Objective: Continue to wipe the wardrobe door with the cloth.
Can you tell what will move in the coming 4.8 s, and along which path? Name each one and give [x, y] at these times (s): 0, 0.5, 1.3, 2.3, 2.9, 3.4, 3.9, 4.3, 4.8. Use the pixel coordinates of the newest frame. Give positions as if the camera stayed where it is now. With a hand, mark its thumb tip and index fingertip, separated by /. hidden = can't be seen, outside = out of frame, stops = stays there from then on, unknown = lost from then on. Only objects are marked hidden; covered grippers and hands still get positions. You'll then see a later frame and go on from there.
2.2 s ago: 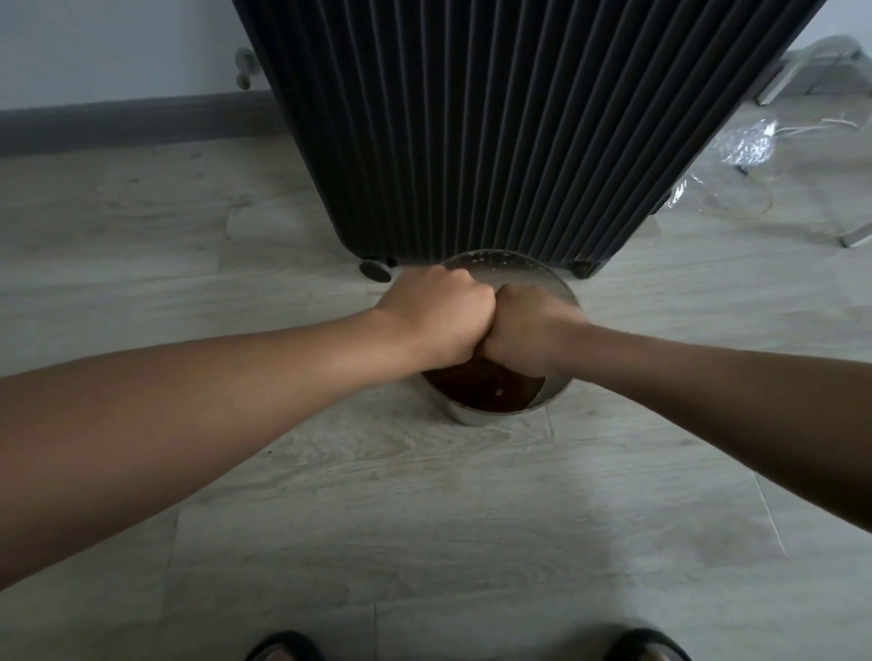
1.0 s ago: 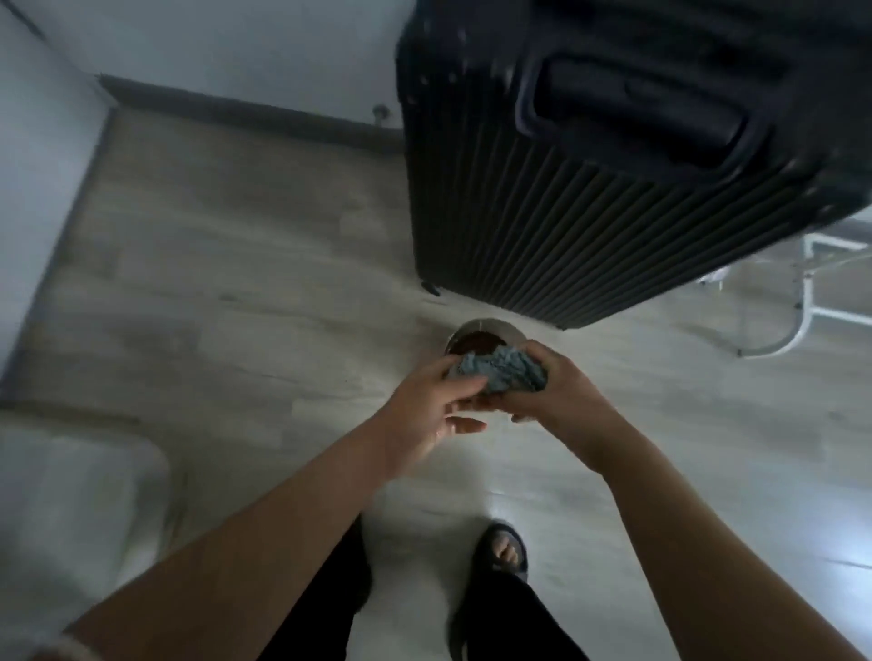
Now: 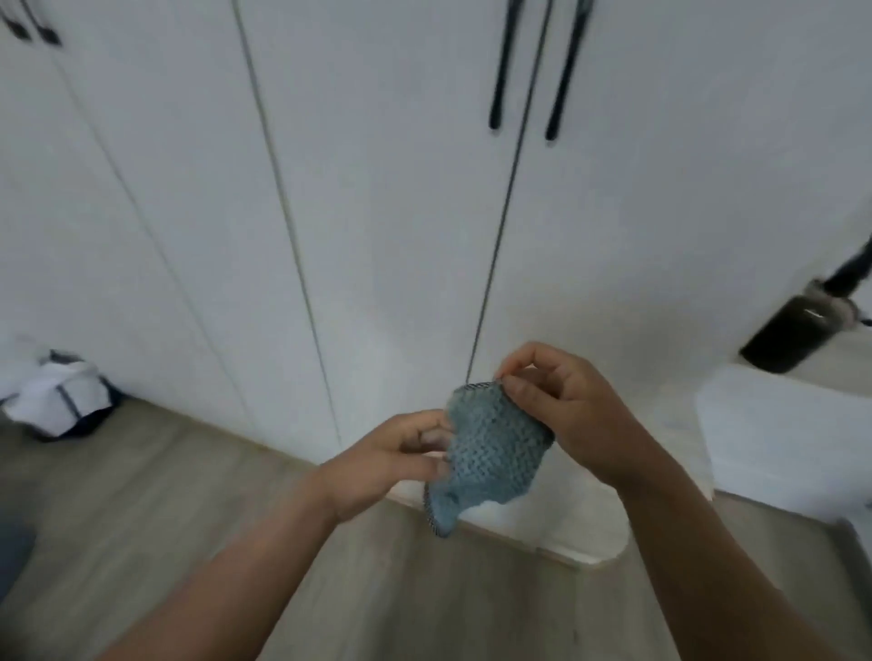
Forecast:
blue-green textured cloth: [488, 450] [175, 357] [42, 287] outside outside outside outside outside outside
left hand: [455, 479]/[479, 448] [196, 362]/[189, 355] [43, 320]/[9, 302] outside outside outside outside outside outside
right hand: [505, 383]/[503, 394] [209, 319]/[195, 317] [68, 258]/[83, 250] outside outside outside outside outside outside

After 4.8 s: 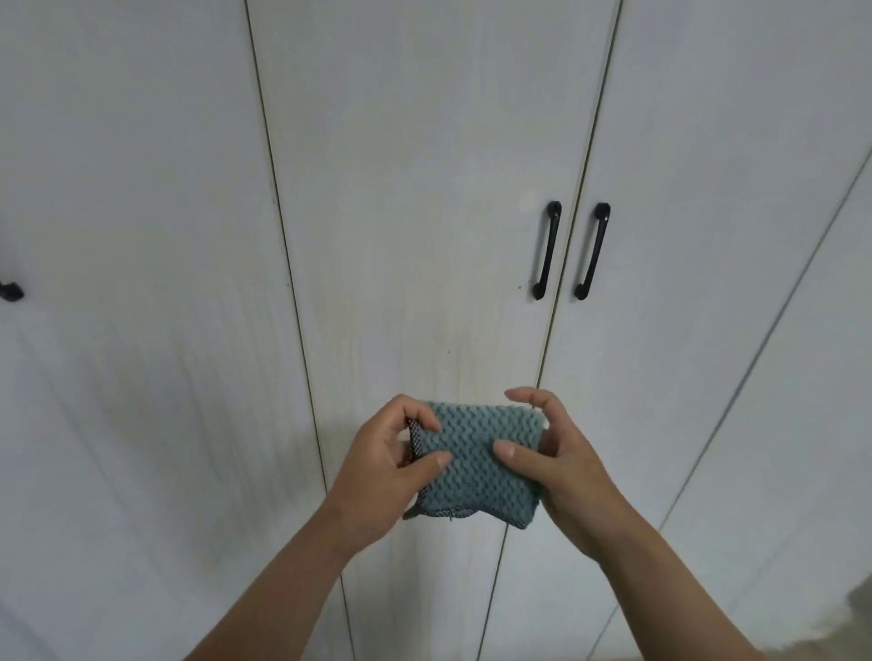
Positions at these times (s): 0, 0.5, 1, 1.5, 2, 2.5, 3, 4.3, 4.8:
blue-green textured cloth: [474, 461] [496, 492] [499, 511] [506, 480] [529, 223] [519, 293] [573, 286] [481, 323] [515, 155]
left hand: [441, 454]/[433, 434] [467, 461]/[487, 456] [501, 482]/[494, 474] [507, 435]/[505, 425] [280, 346]/[253, 224] [285, 330]/[255, 215] [280, 341]/[263, 229] [279, 386]/[259, 287] [282, 384]/[256, 285]
right hand: [491, 449]/[495, 407] [514, 463]/[488, 464] [496, 489]/[506, 471] [509, 451]/[502, 445] [545, 241]/[544, 225] [513, 310]/[513, 317] [580, 306]/[582, 292] [492, 335]/[484, 315] [520, 185]/[523, 155]

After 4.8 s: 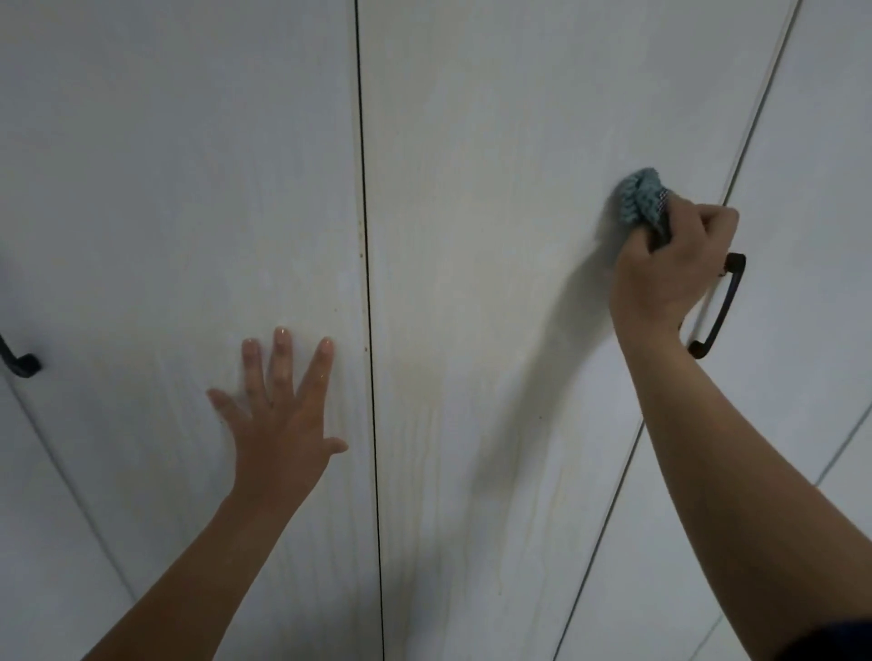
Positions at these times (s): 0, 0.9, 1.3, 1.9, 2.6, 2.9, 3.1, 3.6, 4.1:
blue-green textured cloth: [643, 202] [650, 203] [504, 333] [562, 198] [512, 225] [435, 273] [421, 369] [406, 211] [390, 429]
right hand: [652, 236]/[651, 201] [648, 236]/[656, 206] [531, 328]/[520, 312] [583, 243]/[579, 196] [535, 254]/[527, 229] [473, 266]/[454, 254] [445, 353]/[432, 345] [448, 202]/[424, 186] [401, 414]/[390, 411]

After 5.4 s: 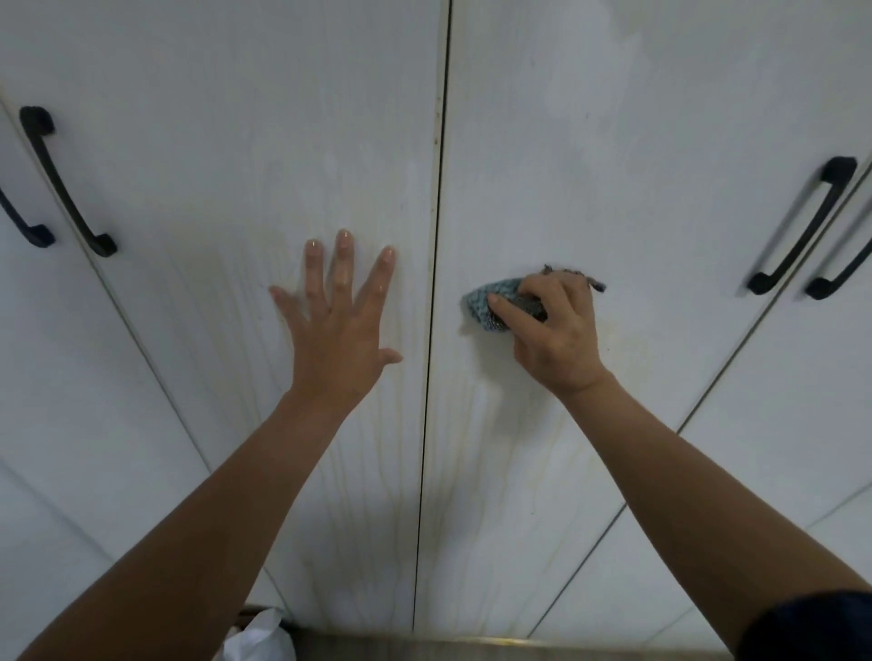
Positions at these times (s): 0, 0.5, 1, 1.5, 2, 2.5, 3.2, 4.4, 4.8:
blue-green textured cloth: [497, 303] [571, 251] [581, 339] [605, 401] [634, 407] [609, 388] [542, 387] [453, 400] [440, 402]
left hand: [399, 362]/[377, 251] [417, 390]/[384, 278] [413, 382]/[384, 279] [416, 379]/[387, 278] [416, 380]/[386, 278] [415, 379]/[381, 279] [413, 378]/[387, 281] [414, 374]/[386, 281] [391, 413]/[378, 333]
right hand: [520, 290]/[504, 288] [600, 231]/[584, 231] [607, 326]/[594, 323] [631, 398]/[618, 393] [659, 408]/[653, 398] [610, 413]/[617, 385] [568, 405]/[562, 381] [464, 393]/[458, 387] [457, 391]/[446, 388]

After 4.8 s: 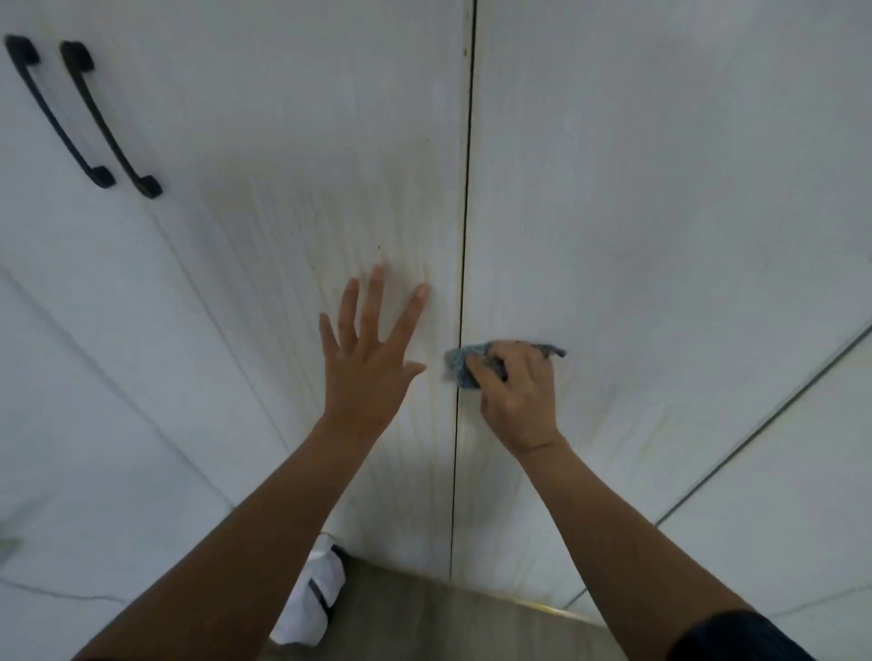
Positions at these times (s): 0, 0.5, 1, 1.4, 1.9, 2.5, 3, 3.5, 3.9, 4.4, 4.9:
blue-green textured cloth: [473, 365] [500, 315] [491, 353] [467, 392] [480, 462] [553, 391] [533, 428] [614, 395] [591, 417] [570, 458] [675, 396]
left hand: [421, 370]/[409, 286] [420, 375]/[403, 311] [425, 385]/[408, 327] [434, 414]/[420, 362] [442, 453]/[432, 407] [435, 433]/[445, 380] [436, 434]/[444, 380] [430, 492]/[418, 440] [424, 484]/[416, 441] stops
right hand: [491, 355]/[481, 351] [526, 310]/[514, 300] [524, 355]/[504, 336] [479, 395]/[483, 379] [500, 470]/[484, 456] [567, 413]/[555, 391] [540, 440]/[533, 431] [645, 431]/[635, 406] [610, 443]/[606, 426] [588, 473]/[588, 467] [699, 432]/[696, 402]

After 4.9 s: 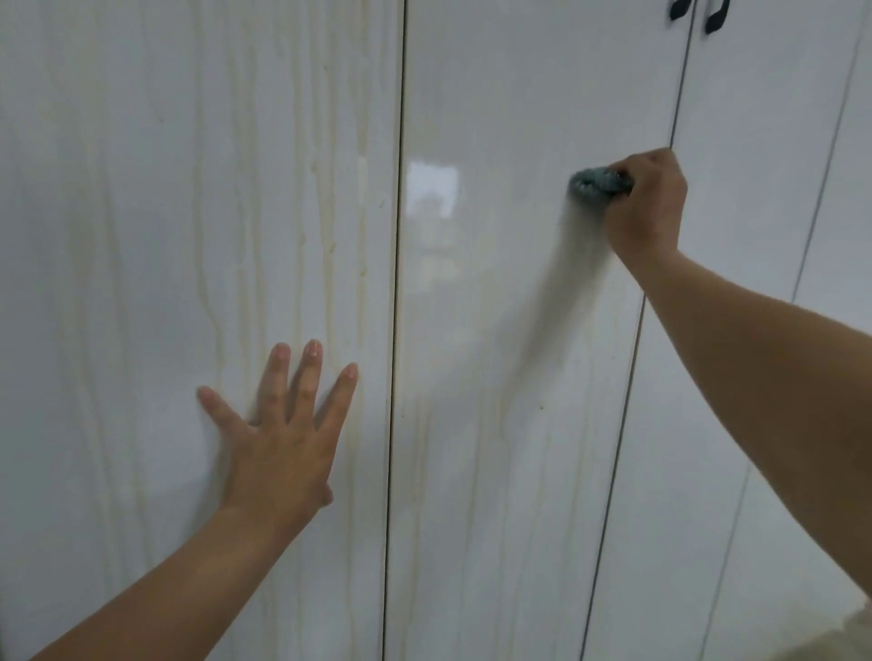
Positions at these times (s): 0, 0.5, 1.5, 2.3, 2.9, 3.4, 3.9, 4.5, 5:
blue-green textured cloth: [598, 185] [589, 243] [613, 261] [612, 330] [592, 395] [615, 399] [546, 416] [558, 466] [493, 422]
left hand: [341, 492]/[336, 366] [343, 493]/[336, 365] [323, 514]/[327, 371] [338, 500]/[337, 364] stops
right hand: [633, 197]/[614, 184] [618, 252]/[608, 251] [646, 279]/[634, 271] [638, 346]/[628, 326] [615, 428]/[605, 417] [615, 415]/[614, 410] [576, 430]/[563, 409] [578, 489]/[568, 470] [517, 446]/[508, 427]

